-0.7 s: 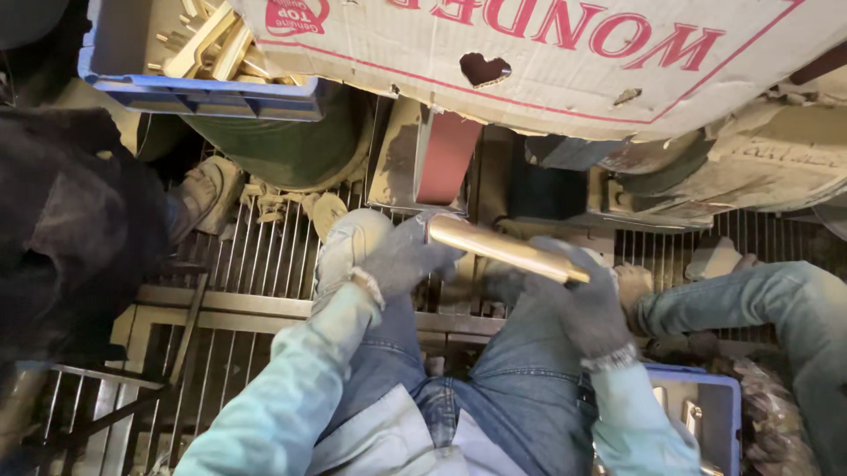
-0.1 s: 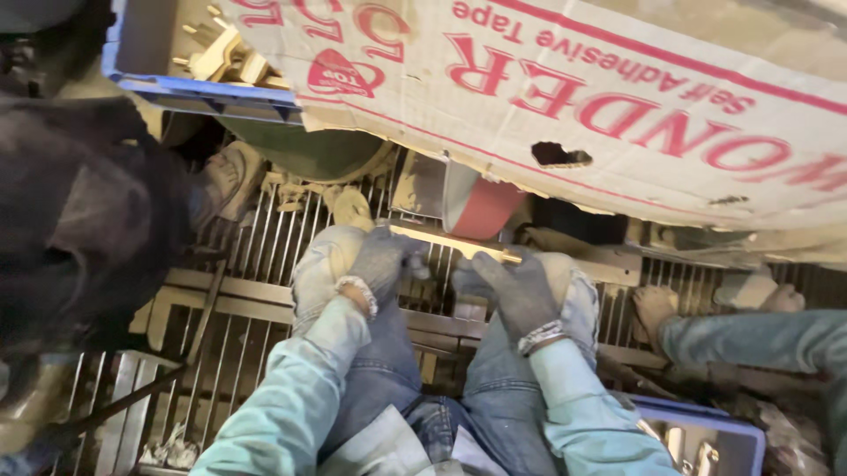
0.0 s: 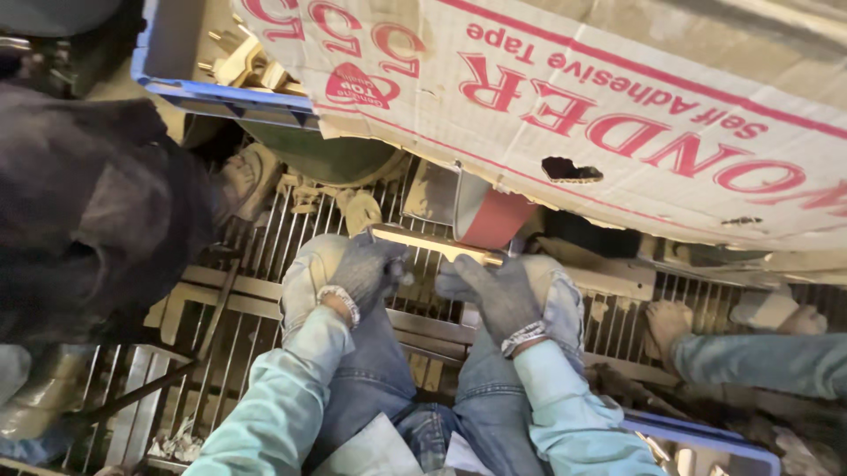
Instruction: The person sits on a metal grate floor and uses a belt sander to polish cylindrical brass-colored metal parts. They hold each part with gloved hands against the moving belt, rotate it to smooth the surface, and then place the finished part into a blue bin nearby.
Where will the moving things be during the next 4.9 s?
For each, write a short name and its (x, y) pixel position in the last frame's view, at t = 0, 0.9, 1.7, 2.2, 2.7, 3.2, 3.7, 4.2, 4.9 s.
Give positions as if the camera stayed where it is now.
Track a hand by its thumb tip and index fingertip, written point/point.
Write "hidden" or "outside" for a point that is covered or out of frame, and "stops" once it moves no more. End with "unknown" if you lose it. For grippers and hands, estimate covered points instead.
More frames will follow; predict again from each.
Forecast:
long brass handle: (437, 246) (452, 252) (490, 263) (493, 264) (459, 256) (517, 268) (447, 254) (533, 268) (481, 263)
left hand: (402, 247)/(400, 250) (412, 264)/(423, 253) (456, 266)/(457, 265) (451, 271)/(460, 267) (422, 257)/(422, 261) (472, 279)/(480, 274) (413, 257)/(413, 261) (483, 275)/(488, 276) (446, 265)/(452, 273)
right hand: (463, 260)/(458, 257) (479, 266)/(469, 267) (516, 278)/(510, 275) (521, 279)/(513, 272) (486, 271)/(479, 267) (541, 285)/(535, 281) (476, 267)/(468, 267) (557, 282)/(549, 282) (510, 277)/(507, 268)

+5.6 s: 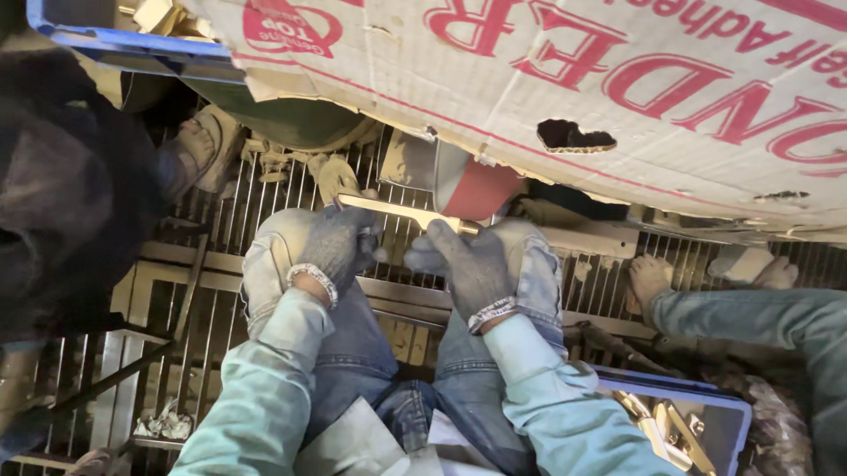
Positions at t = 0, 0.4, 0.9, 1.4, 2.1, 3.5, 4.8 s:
long brass handle: (408, 213) (512, 229) (404, 211) (532, 233) (536, 332) (518, 243) (489, 305)
left hand: (370, 215)/(374, 213) (462, 243)/(461, 241) (366, 252)/(368, 237) (484, 237)/(486, 238) (485, 347)/(500, 297) (478, 237)/(478, 240) (422, 254)/(453, 270)
right hand: (440, 226)/(431, 233) (539, 243)/(531, 242) (436, 221)/(427, 230) (561, 249)/(545, 250) (554, 369)/(573, 320) (542, 265)/(539, 253) (498, 341)/(516, 298)

